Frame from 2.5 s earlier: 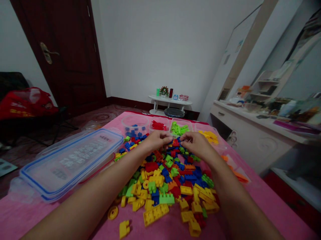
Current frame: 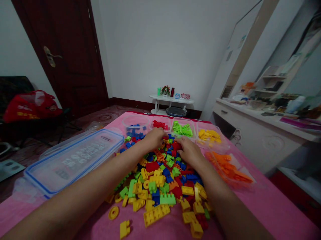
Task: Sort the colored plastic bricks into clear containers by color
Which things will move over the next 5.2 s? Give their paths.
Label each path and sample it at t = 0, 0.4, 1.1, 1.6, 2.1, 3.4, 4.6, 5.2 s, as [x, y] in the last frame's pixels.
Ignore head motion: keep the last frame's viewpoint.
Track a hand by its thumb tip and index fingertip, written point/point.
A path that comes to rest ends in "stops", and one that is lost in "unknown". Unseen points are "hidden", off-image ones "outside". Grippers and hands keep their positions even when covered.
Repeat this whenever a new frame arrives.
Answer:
pile of mixed colored bricks: [163, 177] [163, 177] [163, 177] [163, 177] [163, 177] [170, 165] [163, 171] [162, 163]
handful of red bricks: [176, 145] [178, 144] [181, 138] [179, 137] [168, 141] [161, 127] hidden [155, 126]
left hand: [163, 142]/[168, 139] [159, 139]/[160, 139] [162, 142]/[166, 136] [168, 132]/[172, 134] [166, 128]/[173, 137] [167, 117]/[169, 122] [166, 123]/[169, 125] [166, 139]/[166, 143]
right hand: [180, 151]/[175, 142] [178, 149]/[179, 144] [178, 141]/[182, 142] [175, 141]/[177, 140] [169, 138]/[166, 133] [130, 185]/[129, 180] [142, 161]/[142, 159] [159, 199]/[151, 190]

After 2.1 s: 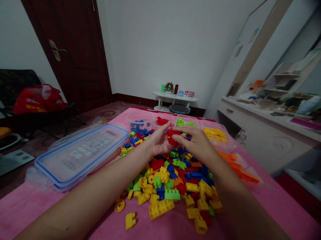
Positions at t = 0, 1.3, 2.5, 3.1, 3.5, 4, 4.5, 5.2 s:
pile of mixed colored bricks: [168, 172] [175, 161] [168, 167] [167, 159] [169, 166] [172, 166] [165, 165] [164, 157]
handful of red bricks: [174, 137] [168, 123] hidden [162, 122] stops
left hand: [172, 125]/[179, 133] [174, 113]/[175, 118] [173, 119]/[176, 122] [171, 135]/[172, 139] [170, 138]/[169, 143] [170, 141]/[171, 141] [171, 136]/[174, 138] [161, 136]/[164, 134]
right hand: [175, 134]/[173, 129] [136, 179]/[135, 173] [147, 156]/[148, 154] [165, 193]/[156, 185] [193, 179]/[187, 158] [215, 214]/[218, 183] [178, 162]/[181, 146] [154, 166]/[151, 169]

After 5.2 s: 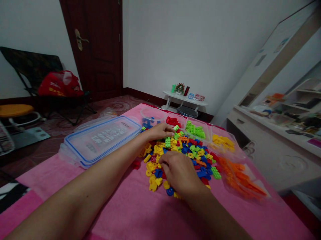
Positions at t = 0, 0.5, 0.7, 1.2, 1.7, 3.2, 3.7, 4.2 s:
pile of mixed colored bricks: [176, 155] [175, 163] stops
left hand: [174, 135]/[176, 133] [178, 135]/[180, 132] [178, 135]/[181, 133] [179, 136]/[181, 134] [178, 135]/[182, 134] [197, 161]/[204, 155] [181, 176]/[187, 182] [184, 173]/[184, 173]
right hand: [166, 161]/[163, 163] [166, 163]/[162, 161] [164, 164]/[161, 160] [170, 156]/[167, 145] [177, 157]/[171, 139] [233, 144]/[235, 145] unknown

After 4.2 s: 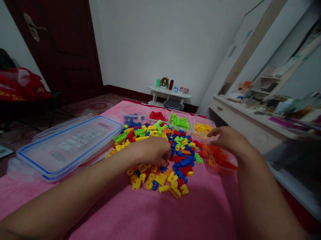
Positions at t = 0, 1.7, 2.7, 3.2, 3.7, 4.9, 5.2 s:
handful of blue bricks: hidden hidden hidden hidden hidden [174, 150] [173, 137]
left hand: [165, 165]/[166, 165] [165, 115]/[162, 120] [167, 134]/[178, 122] [170, 139]/[176, 133] [171, 153]/[176, 157] [173, 155]/[173, 150] [176, 137]/[175, 136]
right hand: [212, 142]/[208, 137] [164, 165]/[160, 164] [171, 128]/[172, 136] unknown

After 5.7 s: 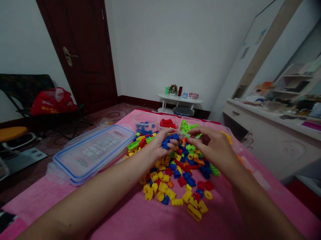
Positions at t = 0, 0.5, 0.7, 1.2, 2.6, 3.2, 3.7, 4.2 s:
handful of blue bricks: [170, 141] [145, 126] stops
handful of yellow bricks: hidden hidden hidden [176, 154] [183, 139] [186, 141] [189, 139] [218, 134]
left hand: [174, 128]/[178, 132] [149, 109]/[149, 111] [166, 120]/[166, 122] [161, 149]/[167, 146] [177, 129]/[176, 128] [180, 131]/[177, 131] [181, 138]/[188, 122] [164, 132]/[167, 127]
right hand: [189, 139]/[187, 134] [184, 145]/[180, 142] [171, 157]/[163, 144] [173, 161]/[171, 153] [186, 136]/[187, 140] [186, 137]/[187, 140] [192, 132]/[189, 130] [215, 124]/[220, 123]

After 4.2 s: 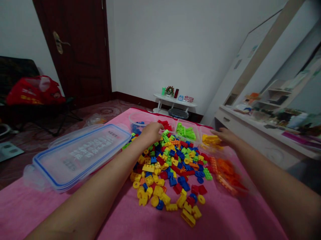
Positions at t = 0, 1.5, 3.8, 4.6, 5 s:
small yellow bricks: hidden [178, 139] [218, 140] hidden hidden
left hand: [161, 134]/[164, 129] [176, 131]/[174, 135] [190, 160]/[193, 152] [178, 170]/[184, 170] [178, 168]/[182, 164]
right hand: [211, 129]/[215, 129] [176, 140]/[175, 138] [220, 122]/[223, 123] [203, 155]/[199, 152] [197, 176]/[194, 171]

